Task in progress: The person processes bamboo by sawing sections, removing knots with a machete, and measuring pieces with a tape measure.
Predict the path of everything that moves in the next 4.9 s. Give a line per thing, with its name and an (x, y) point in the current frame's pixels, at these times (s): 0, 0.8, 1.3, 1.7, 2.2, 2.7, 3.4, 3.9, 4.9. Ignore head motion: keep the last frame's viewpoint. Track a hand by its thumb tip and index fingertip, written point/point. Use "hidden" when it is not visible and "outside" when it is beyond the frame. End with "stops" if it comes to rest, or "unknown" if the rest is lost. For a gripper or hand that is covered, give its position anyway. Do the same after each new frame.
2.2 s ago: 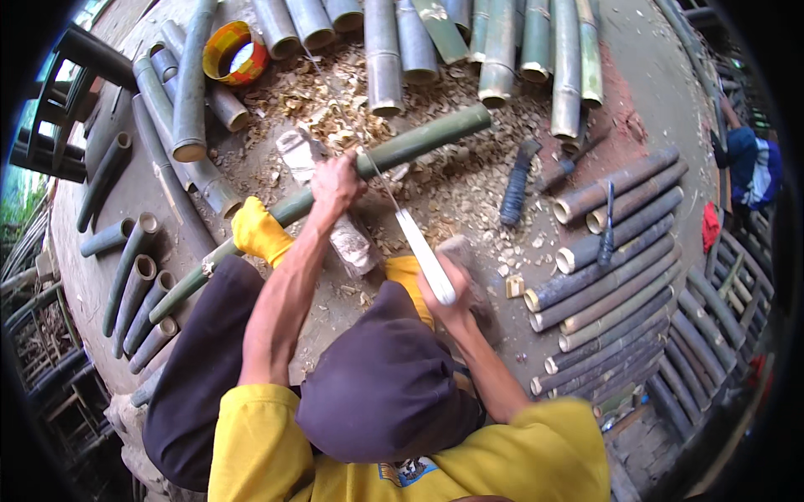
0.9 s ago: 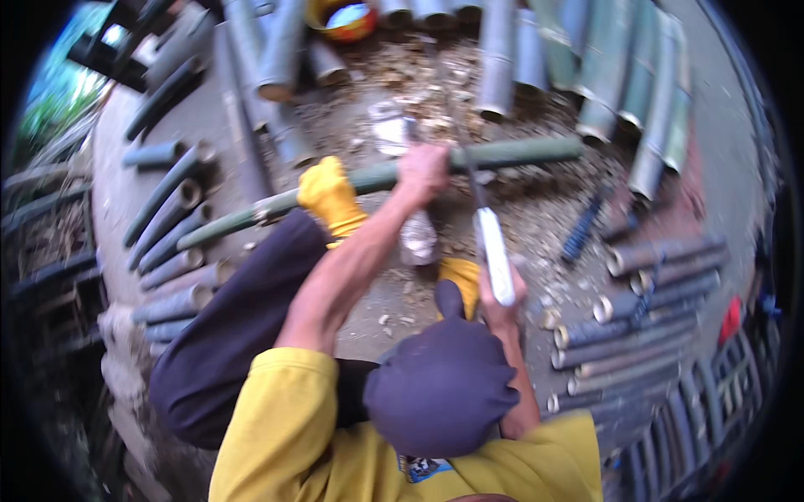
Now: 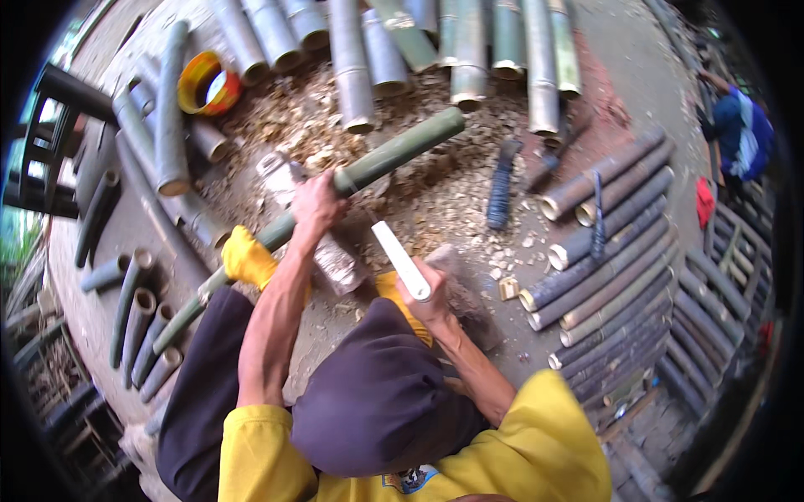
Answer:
white-handled hand saw: (377, 223) (397, 249) (370, 206) (390, 244) (398, 273) (542, 263) (625, 262) (621, 273) (621, 273)
long thin green bamboo pole: (245, 257) (229, 269) (230, 269) (226, 273) (219, 276) (212, 291) (162, 350) (212, 452) hidden
notched wooden block: (310, 226) (310, 226) (310, 226) (310, 226) (310, 226) (310, 226) (310, 226) (310, 226) (283, 247)
left hand: (335, 204)/(326, 189) (329, 204)/(324, 189) (330, 201)/(326, 188) (331, 205)/(324, 191) (327, 205)/(317, 190) (303, 209)/(297, 183) (252, 292)/(246, 274) (259, 418)/(244, 399) (259, 322)/(246, 302)
right hand: (404, 288)/(410, 289) (423, 306)/(425, 301) (408, 284)/(416, 285) (427, 315)/(432, 314) (426, 327)/(433, 326) (537, 316)/(542, 317) (578, 297)/(586, 287) (604, 285)/(610, 276) (358, 238)/(332, 203)

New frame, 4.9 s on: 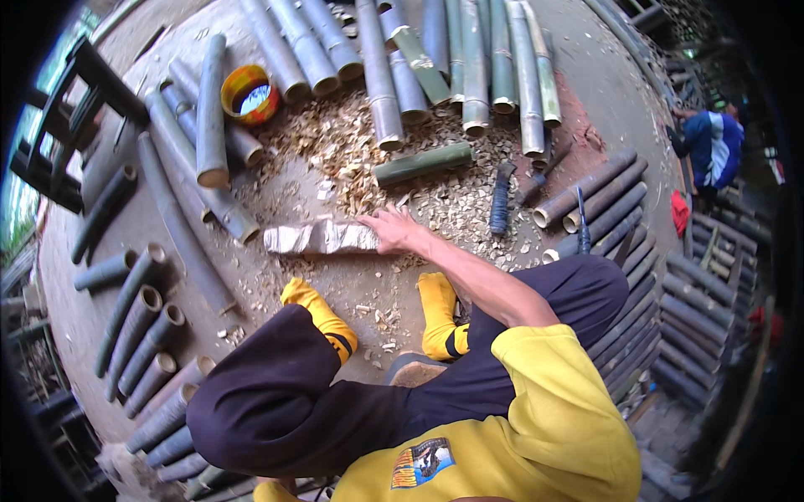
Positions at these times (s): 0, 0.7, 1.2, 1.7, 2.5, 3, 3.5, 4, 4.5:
short green bamboo section: (423, 164) (420, 172) (358, 151) (375, 179) (347, 199) (346, 194) (356, 189) (351, 194) (341, 202)
notched wooden block: (327, 236) (391, 215) stops
long machete with grey handle: (549, 167) (549, 167) (549, 167) (574, 166) (403, 187) (415, 194) (389, 207) (395, 201) (407, 187)
left hand: (279, 320)/(268, 299) (291, 244)/(284, 216) (323, 131)/(314, 109) (335, 171)/(307, 156) (311, 172)/(296, 168) (312, 178)/(302, 171) (322, 193)/(310, 176) (318, 201)/(310, 178) (294, 184)/(271, 177)
right hand: (386, 243)/(364, 210) (399, 182)/(396, 156) (417, 118)/(404, 108) (537, 177)/(546, 181) (406, 261)/(424, 245) (406, 262)/(422, 249) (402, 263)/(412, 250) (407, 264)/(417, 255) (406, 260)/(421, 244)

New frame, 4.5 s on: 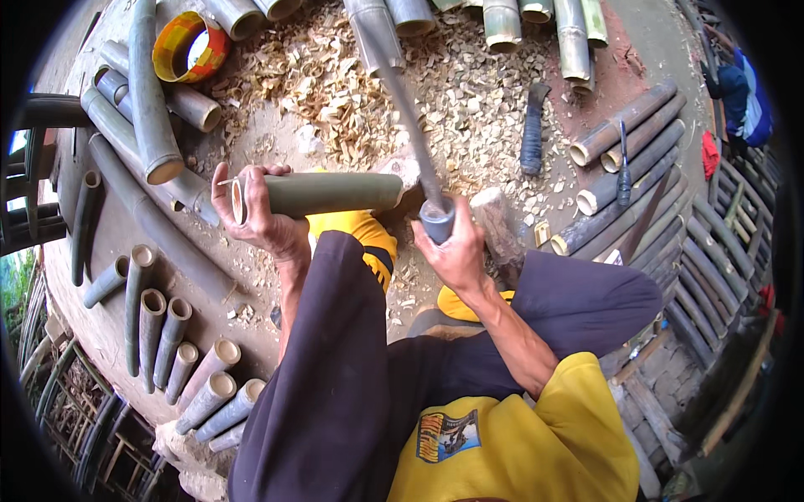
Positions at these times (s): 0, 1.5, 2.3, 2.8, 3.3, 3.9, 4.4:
long machete with grey handle: (412, 128) (384, 145) (392, 148) (419, 119) (409, 167) (400, 158) (398, 128)
left hand: (252, 172)/(224, 164) (259, 178)/(251, 168) (270, 212)/(262, 179) (262, 171)/(250, 154) (277, 198)/(267, 170) (270, 193)/(258, 177) (255, 184)/(245, 169)

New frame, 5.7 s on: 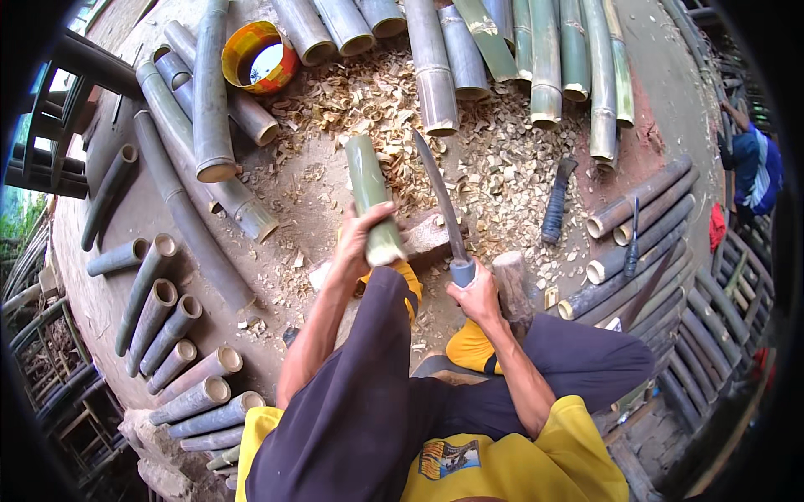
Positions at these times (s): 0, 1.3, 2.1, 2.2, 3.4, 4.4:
short green bamboo section: (373, 201) (375, 228) (371, 232) (372, 233) (381, 230) (364, 233)
long machete with grey handle: (443, 203) (468, 191) (442, 226) (423, 206) (425, 205) (431, 187)
left hand: (386, 214)/(366, 195) (348, 207)/(334, 180) (332, 213)/(314, 191) (337, 213)/(318, 190) (346, 221)/(325, 185) (318, 214)/(296, 193)

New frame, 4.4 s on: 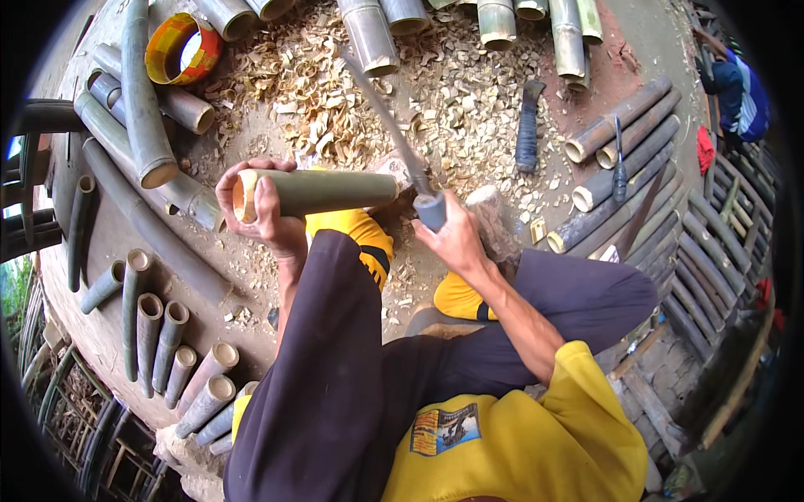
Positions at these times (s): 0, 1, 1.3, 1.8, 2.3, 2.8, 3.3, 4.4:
short green bamboo section: (318, 192) (329, 201) (320, 202) (335, 211) (332, 206) (330, 224) (337, 216) (297, 206)
long machete with grey handle: (393, 132) (438, 122) (400, 129) (422, 170) (403, 165) (387, 151) (396, 129) (446, 69)
left hand: (264, 182)/(239, 165) (262, 189)/(239, 178) (259, 201)/(236, 186) (289, 230)/(266, 201) (291, 251)/(279, 217) (290, 294)/(290, 273) (291, 258)/(296, 255) (258, 237)/(242, 225)
right hand: (416, 222)/(431, 200) (421, 228)/(441, 209) (420, 228)/(434, 207) (423, 229)/(433, 210) (417, 218)/(422, 202) (423, 229)/(428, 212) (420, 226)/(436, 201) (450, 173)/(464, 164)

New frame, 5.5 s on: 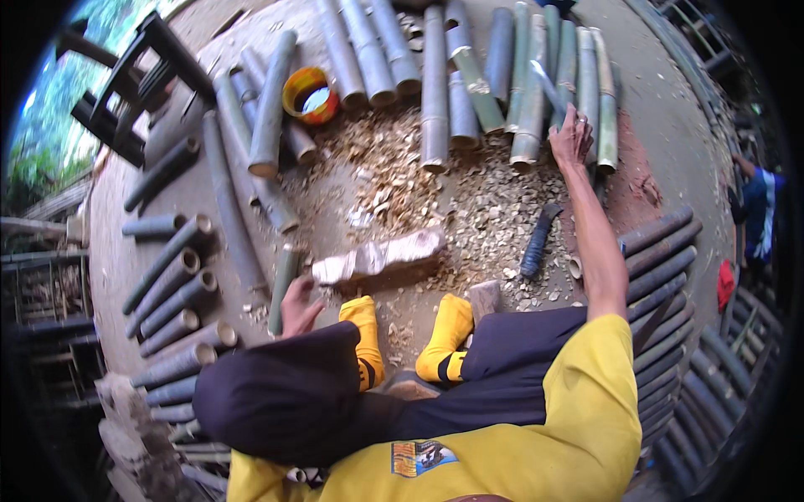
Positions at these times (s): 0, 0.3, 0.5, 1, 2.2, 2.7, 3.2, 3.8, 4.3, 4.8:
short green bamboo section: (284, 289) (284, 289) (284, 289) (240, 293) (222, 273) stops
notched wooden block: (379, 259) (376, 258) (362, 238) (378, 211) (357, 232) (350, 248) stops
long machete with grey handle: (557, 100) (561, 114) (561, 114) (561, 114) (561, 114) (550, 102) (558, 99) (336, 341) (348, 307) (361, 321)
thick grey-green bamboo pole: (246, 153) (246, 153) (246, 153) (246, 153) (237, 278) (312, 235) (256, 232) (314, 321) (324, 313) (320, 306)
left hand: (323, 300)/(313, 281) (363, 289)/(360, 250) (338, 272)/(312, 243) (257, 302)/(241, 297) (280, 389)/(276, 371) (272, 379)/(272, 345) (186, 325)/(213, 328) (316, 340)/(355, 346) (324, 333)/(361, 337) (323, 335)/(365, 339)
right hand: (555, 126)/(566, 105) (420, 272)/(399, 243) (440, 232)/(417, 202) (439, 216)/(421, 185) (409, 246)/(401, 216) (572, 139)/(570, 120) (564, 138)/(571, 136) (411, 395)/(410, 380) (412, 346)/(409, 331) (415, 345)/(413, 337)

